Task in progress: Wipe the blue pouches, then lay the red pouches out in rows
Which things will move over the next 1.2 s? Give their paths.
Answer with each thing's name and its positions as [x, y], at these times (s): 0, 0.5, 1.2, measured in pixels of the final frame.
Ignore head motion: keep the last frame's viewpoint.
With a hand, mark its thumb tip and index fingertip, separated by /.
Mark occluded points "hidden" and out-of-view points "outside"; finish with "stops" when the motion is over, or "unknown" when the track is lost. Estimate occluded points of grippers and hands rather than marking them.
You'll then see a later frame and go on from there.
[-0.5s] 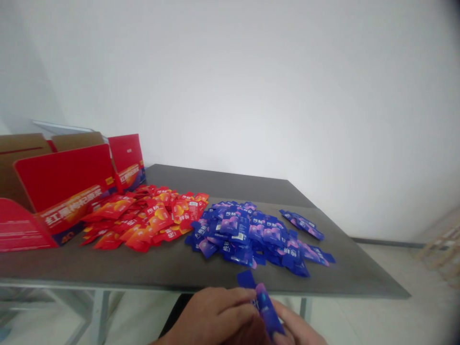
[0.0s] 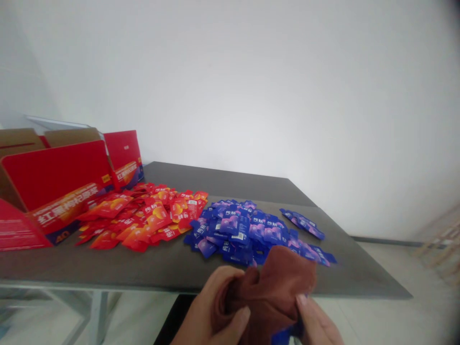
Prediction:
brown cloth: [267, 292] [212, 263] [201, 264]
blue pouch: hidden [299, 284] [298, 219]
left hand: [254, 321]/[256, 288] [198, 260]/[204, 245] [187, 253]/[188, 242]

